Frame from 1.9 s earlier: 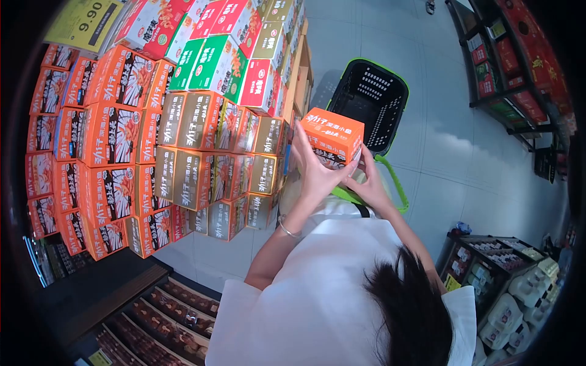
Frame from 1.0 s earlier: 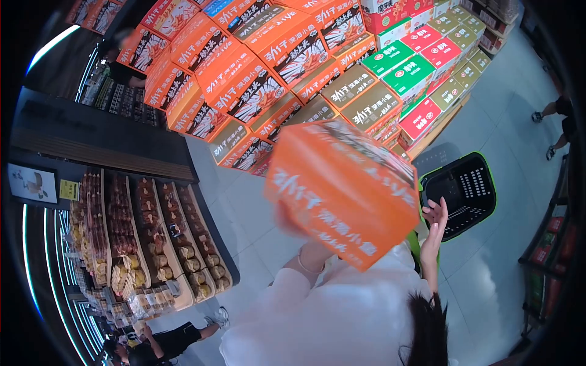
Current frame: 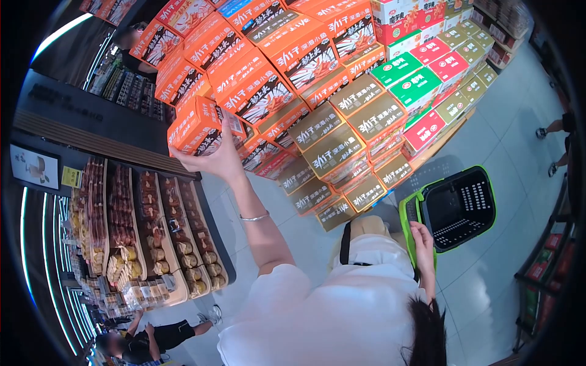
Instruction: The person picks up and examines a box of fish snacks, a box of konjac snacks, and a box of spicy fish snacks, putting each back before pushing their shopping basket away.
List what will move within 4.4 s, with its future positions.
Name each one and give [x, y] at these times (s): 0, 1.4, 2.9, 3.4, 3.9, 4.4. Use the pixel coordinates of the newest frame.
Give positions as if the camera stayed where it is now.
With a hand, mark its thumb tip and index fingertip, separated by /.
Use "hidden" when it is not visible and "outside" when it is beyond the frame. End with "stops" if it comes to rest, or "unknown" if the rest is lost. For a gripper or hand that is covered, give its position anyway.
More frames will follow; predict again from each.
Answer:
orange fish snack box: [205, 128] [251, 92] stops
black shopping basket with green handle: [456, 208] [456, 208] [458, 208] [460, 207] [463, 204] [470, 204]
left hand: [224, 121]/[170, 148] [321, 127]/[288, 103] [430, 263]/[426, 253] [421, 239]/[422, 236] [435, 235]/[436, 230] [441, 242]/[443, 236]
right hand: [416, 228]/[411, 225] [414, 235]/[412, 230] [426, 278]/[426, 287] [426, 270]/[433, 273] [439, 265]/[444, 268] [449, 273]/[447, 275]

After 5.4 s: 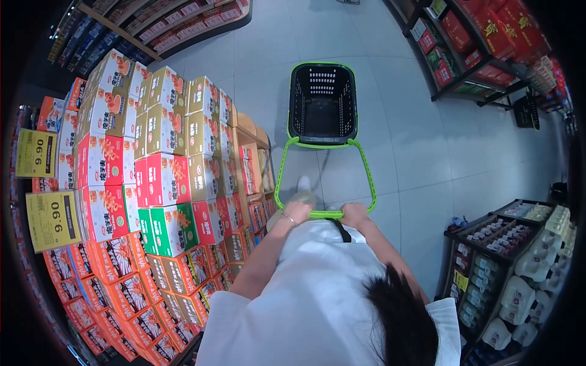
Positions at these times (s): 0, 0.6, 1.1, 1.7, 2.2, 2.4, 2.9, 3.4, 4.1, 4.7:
gold konjac snack box: [201, 135] [201, 135] [201, 135] [201, 135] [201, 135] [201, 135] [201, 135] [201, 135] [175, 139] [187, 131]
black shopping basket with green handle: [322, 103] [310, 77] [317, 57] [325, 45] [308, 56] [299, 65] [285, 82] [283, 70] stops
left hand: [308, 213]/[307, 211] [291, 181]/[291, 178] [300, 150]/[299, 148] [329, 124]/[328, 122] [312, 97]/[311, 94] [288, 91]/[287, 89] [270, 88]/[269, 83] [264, 96]/[261, 90] [157, 126]/[137, 129] [157, 115]/[134, 119]
right hand: [339, 218]/[344, 216] [326, 185]/[327, 184] [335, 150]/[337, 153] [362, 119]/[366, 119] [351, 94]/[356, 93] [343, 89]/[352, 86] [317, 75]/[317, 79] [224, 89]/[225, 95] [227, 90]/[228, 96] [228, 91]/[230, 97]

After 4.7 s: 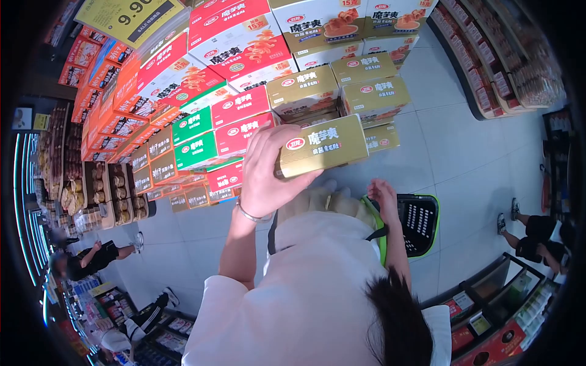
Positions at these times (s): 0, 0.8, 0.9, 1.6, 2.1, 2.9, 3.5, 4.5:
gold konjac snack box: [322, 146] [341, 189] [341, 188] [346, 179] [347, 180] [350, 182] [342, 181] [321, 122]
left hand: [314, 170]/[300, 134] [343, 178]/[334, 160] [340, 176]/[334, 155] [319, 153]/[323, 148] [322, 156]/[325, 150] [338, 172]/[330, 157] [351, 199]/[363, 161] [331, 140]/[338, 97]
right hand: [379, 182]/[373, 183] [364, 196]/[362, 179] [365, 195]/[364, 176] [370, 187]/[370, 171] [369, 186]/[369, 172] [371, 199]/[370, 175] [365, 207]/[366, 171] [377, 188]/[365, 177]

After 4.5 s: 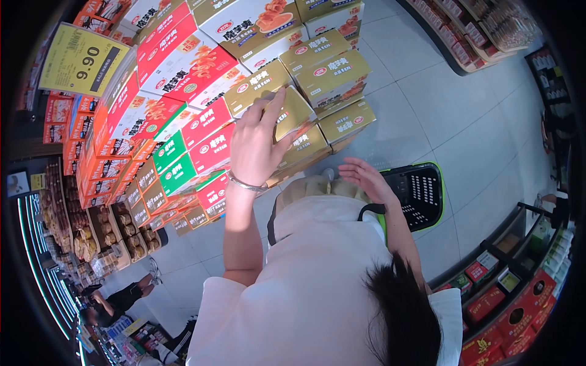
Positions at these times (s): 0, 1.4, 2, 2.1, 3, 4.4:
black shopping basket with green handle: [411, 196] [411, 196] [418, 197] [419, 198] [418, 203] [430, 207]
left hand: [290, 133]/[283, 89] [280, 129]/[283, 95] [379, 205]/[381, 198] [383, 215]/[386, 208] [360, 247]/[373, 248] [368, 235]/[372, 240]
right hand: [359, 168]/[346, 160] [363, 167]/[353, 160] [388, 170]/[381, 164] [400, 180]/[393, 175] [371, 279]/[367, 286] [370, 277]/[370, 278]

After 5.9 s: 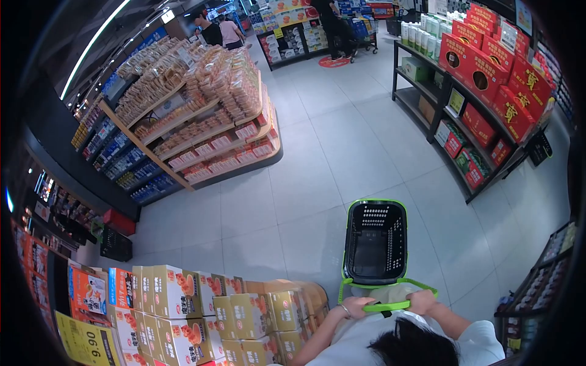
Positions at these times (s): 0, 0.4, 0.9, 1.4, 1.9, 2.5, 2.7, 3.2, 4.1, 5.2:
black shopping basket with green handle: [375, 241] [375, 241] [378, 245] [379, 244] [377, 242] [369, 248] [363, 253] [357, 259] [373, 176] [314, 115]
left hand: [364, 313]/[376, 299] [362, 315]/[371, 303] [361, 314]/[368, 306] [362, 308]/[371, 298] [361, 306]/[370, 298] [357, 308]/[362, 298] [358, 316]/[362, 305] [356, 324]/[359, 312] [371, 254]/[372, 243] [314, 167]/[317, 166]
right hand: [406, 311]/[409, 304] [405, 310]/[408, 303] [406, 307]/[408, 304] [407, 303]/[409, 296] [405, 299]/[409, 292] [396, 305]/[401, 298] [396, 313]/[401, 304] [394, 317]/[395, 308] [409, 239]/[408, 235] [344, 157]/[347, 157]

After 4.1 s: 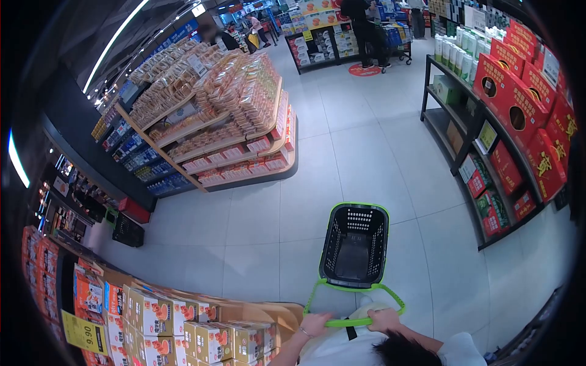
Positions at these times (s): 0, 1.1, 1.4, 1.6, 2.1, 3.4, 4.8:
black shopping basket with green handle: [354, 245] [314, 151] [323, 127] [330, 117] [325, 100] [331, 74] [350, 60]
left hand: [326, 327]/[331, 316] [302, 213]/[307, 212] [307, 184]/[311, 183] [313, 170]/[316, 169] [311, 146]/[314, 146] [302, 99]/[303, 102] [318, 64]/[318, 65]
right hand: [370, 324]/[372, 318] [335, 210]/[338, 209] [338, 179]/[341, 179] [344, 166]/[347, 165] [337, 144]/[341, 145] [327, 102]/[329, 104] [320, 68]/[322, 73]

